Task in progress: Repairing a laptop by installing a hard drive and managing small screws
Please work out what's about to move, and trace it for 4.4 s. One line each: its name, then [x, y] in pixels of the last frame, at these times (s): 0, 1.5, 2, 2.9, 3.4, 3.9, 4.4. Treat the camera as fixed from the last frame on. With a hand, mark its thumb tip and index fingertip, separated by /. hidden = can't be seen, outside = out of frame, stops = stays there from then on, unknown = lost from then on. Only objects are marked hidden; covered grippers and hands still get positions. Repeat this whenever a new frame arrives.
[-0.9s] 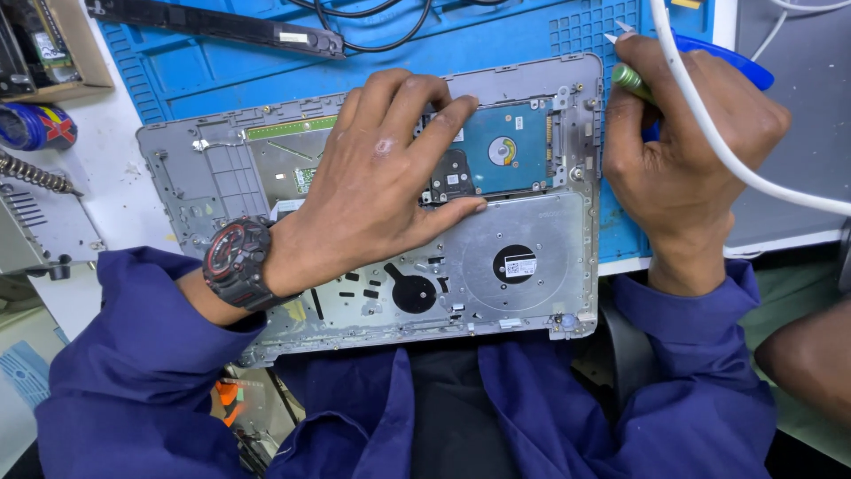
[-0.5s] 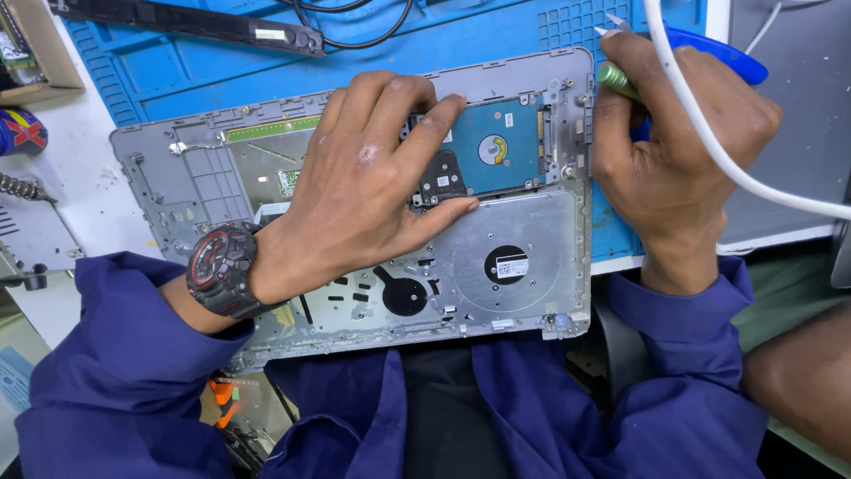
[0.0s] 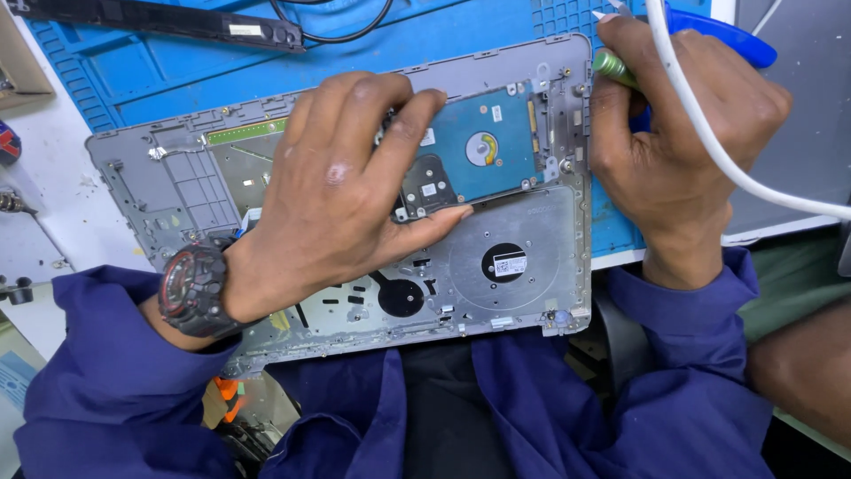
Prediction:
small green screwdriver: [620, 71] [612, 76] [609, 77] [607, 79] [608, 76] [607, 76] [597, 89]
left hand: [472, 201]/[428, 100] [471, 205]/[440, 105] [476, 200]/[437, 108] [480, 201]/[445, 109] [480, 197]/[442, 107] [469, 195]/[436, 101] [427, 217]/[407, 130]
right hand: [634, 67]/[603, 38] [620, 77]/[589, 42] [618, 76]/[590, 46] [617, 80]/[585, 50] [615, 73]/[586, 49] [608, 80]/[585, 52] [620, 81]/[571, 44]

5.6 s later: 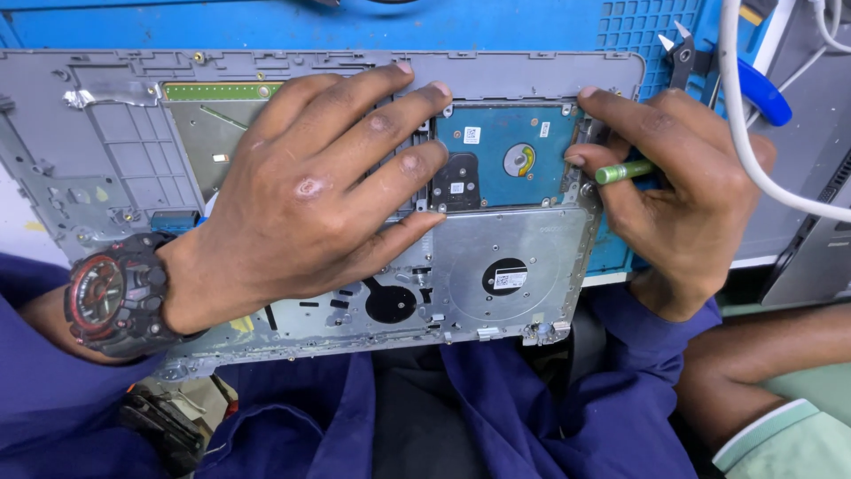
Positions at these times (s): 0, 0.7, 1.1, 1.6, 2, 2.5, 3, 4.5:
teal laptop hard drive: [504, 157] [500, 161] [490, 157] [467, 166] [452, 171] [460, 171] [463, 171] [474, 167]
small green screwdriver: [630, 170] [687, 180] [607, 192] [505, 219] [484, 229] [492, 225] [499, 219] [516, 226]
left hand: [449, 209]/[428, 154] [457, 210]/[430, 145] [441, 235]/[424, 63] [413, 200]/[418, 54] [382, 132]/[417, 30] [414, 161]/[412, 52] [387, 157]/[404, 101] [407, 217]/[412, 114]
right hand: [580, 124]/[584, 103] [626, 116]/[641, 87] [532, 187]/[574, 99] [451, 208]/[466, 134] [436, 216]/[465, 135] [439, 206]/[460, 137] [446, 205]/[459, 137] [452, 218]/[480, 149]

